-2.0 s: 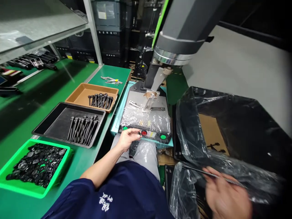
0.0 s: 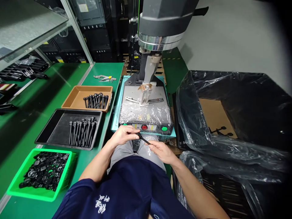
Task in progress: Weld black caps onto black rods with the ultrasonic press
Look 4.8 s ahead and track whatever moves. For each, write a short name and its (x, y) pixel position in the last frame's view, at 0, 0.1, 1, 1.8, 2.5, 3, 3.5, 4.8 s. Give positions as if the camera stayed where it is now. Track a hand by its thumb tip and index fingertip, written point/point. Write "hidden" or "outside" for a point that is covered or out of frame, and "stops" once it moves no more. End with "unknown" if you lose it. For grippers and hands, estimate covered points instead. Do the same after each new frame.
black plastic rod: (146, 141) (147, 140) (153, 118) (149, 91) (148, 91) (147, 90) (147, 90) hidden
small black cap: (138, 134) (139, 133) (147, 110) (148, 85) (147, 85) (147, 85) (147, 85) hidden
clear plastic film: (145, 119) (145, 119) (145, 119) (145, 119) (145, 119) (148, 117) (148, 113) (142, 99)
left hand: (140, 138)/(141, 132) (140, 137)/(141, 131) (151, 114)/(150, 108) (147, 88)/(147, 85) (145, 86)/(144, 83) (137, 111)/(139, 110) (152, 102)/(151, 99) (130, 79)/(128, 82)
right hand: (149, 145)/(144, 146) (149, 144)/(144, 143) (154, 124)/(150, 119) (163, 134)/(163, 130) (169, 128)/(169, 124) (166, 110)/(166, 110) (158, 102)/(160, 98) (151, 78)/(149, 81)

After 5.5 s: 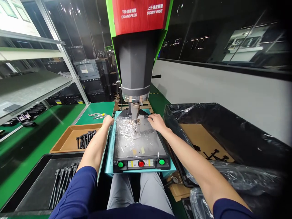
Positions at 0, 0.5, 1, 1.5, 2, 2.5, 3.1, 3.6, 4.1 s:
clear plastic film: (134, 133) (134, 137) (136, 136) (136, 135) (136, 137) (136, 137) (136, 137) (136, 137) (136, 139)
left hand: (113, 123)/(113, 122) (123, 119)/(123, 117) (138, 125)/(133, 124) (138, 125)/(136, 120) (122, 132)/(120, 129) (122, 166)/(122, 172) (124, 168)/(123, 174) (127, 168)/(126, 166) (122, 160)/(123, 160)
right hand: (149, 118)/(147, 117) (142, 125)/(140, 120) (138, 119)/(141, 123) (142, 119)/(143, 122) (157, 124)/(156, 122) (161, 163)/(165, 166) (161, 165)/(164, 167) (157, 163)/(159, 162) (151, 160)/(152, 162)

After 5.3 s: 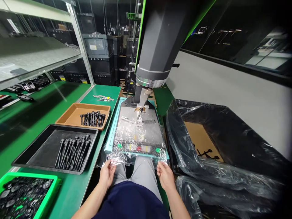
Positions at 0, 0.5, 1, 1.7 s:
black plastic rod: (140, 114) (140, 114) (139, 114) (137, 134)
small black cap: (141, 109) (141, 109) (142, 114) (144, 124)
clear plastic film: (137, 143) (129, 156) (127, 164) (135, 166)
left hand: (111, 160)/(111, 160) (117, 172)/(115, 172) (109, 180)/(106, 180) (133, 147)/(132, 141)
right hand: (158, 161)/(160, 164) (157, 136)/(157, 133) (140, 108)/(141, 109) (145, 123)/(144, 125)

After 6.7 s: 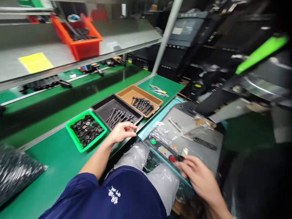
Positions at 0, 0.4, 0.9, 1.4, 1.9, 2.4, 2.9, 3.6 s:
black plastic rod: (170, 150) (171, 150) (176, 154) (190, 150) (214, 149) (206, 127) stops
small black cap: (135, 130) (168, 145) (175, 148) (191, 146) (209, 137) (213, 122) stops
left hand: (136, 135)/(136, 129) (169, 151)/(171, 144) (174, 152)/(176, 148) (187, 155)/(193, 146) (213, 139)/(207, 133) (212, 123)/(212, 121) (213, 121)/(211, 121) (187, 124)/(187, 124)
right hand: (176, 159)/(176, 156) (170, 153)/(168, 147) (176, 154)/(173, 152) (190, 152)/(188, 148) (218, 152)/(218, 146) (209, 168)/(208, 163) (205, 171)/(204, 166) (215, 171)/(219, 172)

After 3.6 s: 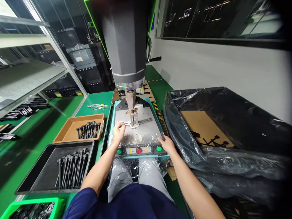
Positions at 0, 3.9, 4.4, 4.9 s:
clear plastic film: (136, 159) (133, 128) (136, 128) (136, 128)
left hand: (124, 124)/(125, 124) (119, 120)/(115, 113) (113, 156)/(113, 158) (118, 151)/(116, 155)
right hand: (160, 137)/(162, 135) (140, 105)/(142, 105) (160, 146)/(163, 148) (159, 148)/(164, 151)

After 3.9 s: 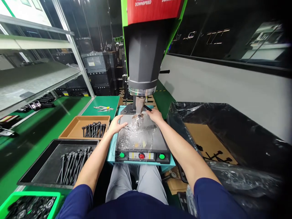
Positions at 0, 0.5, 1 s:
left hand: (127, 123)/(123, 115) (116, 157)/(115, 160) (121, 154)/(118, 157)
right hand: (147, 111)/(149, 111) (164, 153)/(167, 156) (162, 155)/(166, 159)

